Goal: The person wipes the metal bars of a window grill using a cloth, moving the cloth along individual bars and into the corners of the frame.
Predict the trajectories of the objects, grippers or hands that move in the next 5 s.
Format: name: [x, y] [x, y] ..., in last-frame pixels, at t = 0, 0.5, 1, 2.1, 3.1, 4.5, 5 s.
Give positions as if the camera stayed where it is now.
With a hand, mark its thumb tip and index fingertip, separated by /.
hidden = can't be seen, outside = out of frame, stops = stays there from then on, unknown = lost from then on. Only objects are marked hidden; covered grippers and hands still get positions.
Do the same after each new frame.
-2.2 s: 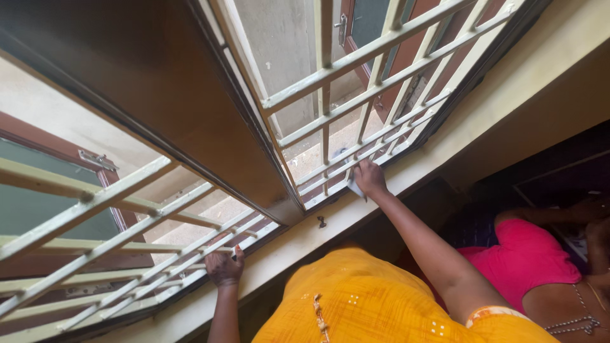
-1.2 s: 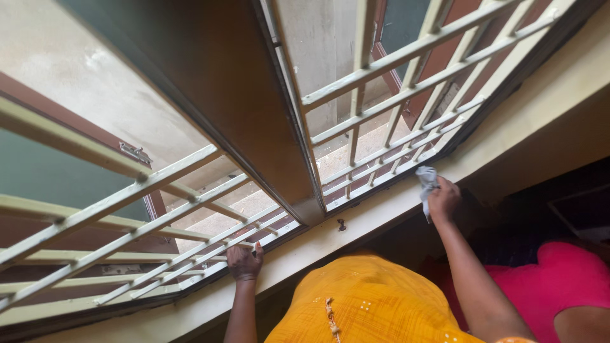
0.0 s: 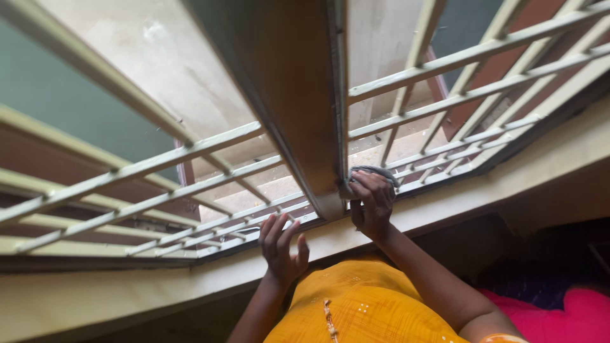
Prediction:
grey cloth: [375, 176] [462, 158] [359, 192] [335, 214] [345, 217] [339, 194] [356, 228]
left hand: [302, 238]/[295, 224] [299, 210]/[297, 195] [299, 212]/[295, 198] [305, 214]/[301, 197] [313, 218]/[301, 197] [312, 221]/[303, 199] [317, 257]/[324, 235]
right hand: [353, 191]/[358, 183] [461, 165]/[461, 155] [359, 197]/[364, 188] [334, 223]/[319, 220] [337, 235]/[331, 229] [338, 203]/[330, 195] [349, 239]/[336, 231]

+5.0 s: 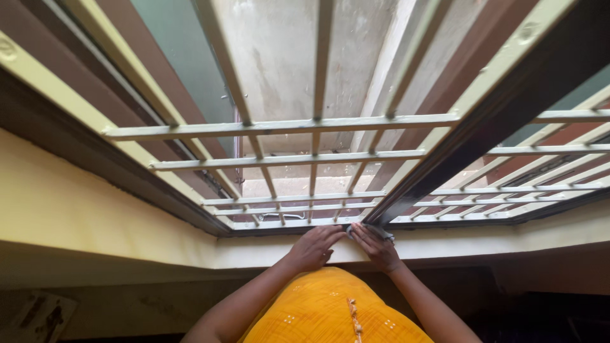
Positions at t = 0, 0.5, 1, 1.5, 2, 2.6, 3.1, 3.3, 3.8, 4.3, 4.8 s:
grey cloth: [372, 232] [309, 220] [231, 229] [188, 170] [110, 192] [238, 172] [398, 166] [423, 166] [338, 166] [187, 166] [285, 162]
left hand: [332, 252]/[345, 231] [287, 248]/[280, 230] [253, 250]/[224, 238] [212, 207]/[192, 190] [166, 231]/[119, 218] [245, 196]/[238, 183] [390, 195]/[403, 174] [415, 190]/[434, 170] [329, 194]/[339, 176] [194, 196]/[184, 177] [282, 186]/[285, 171]
right hand: [362, 241]/[352, 230] [303, 236]/[287, 231] [246, 244]/[234, 242] [216, 207]/[198, 195] [152, 230]/[132, 221] [255, 196]/[246, 187] [402, 184]/[403, 185] [425, 185]/[429, 186] [343, 180]/[347, 181] [197, 186]/[192, 182] [295, 184]/[292, 181]

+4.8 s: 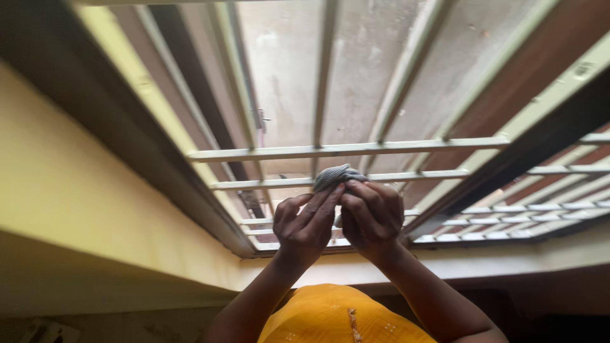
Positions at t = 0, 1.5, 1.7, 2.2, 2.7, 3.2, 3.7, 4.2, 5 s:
grey cloth: [336, 178] [409, 254] [405, 255] [404, 251] [498, 123] [454, 155] [394, 241] [388, 264] [317, 267]
left hand: [332, 201]/[337, 186] [401, 266]/[412, 255] [392, 275]/[396, 259] [400, 286]/[391, 258] [467, 188]/[455, 139] [440, 204]/[424, 167] [378, 263]/[382, 245] [368, 287]/[375, 268] [305, 292]/[303, 271]
right hand: [344, 198]/[343, 195] [421, 267]/[414, 261] [414, 274]/[403, 263] [419, 262]/[409, 251] [510, 160]/[535, 139] [453, 187]/[478, 154] [403, 262]/[409, 243] [401, 290]/[397, 269] [342, 285]/[332, 270]

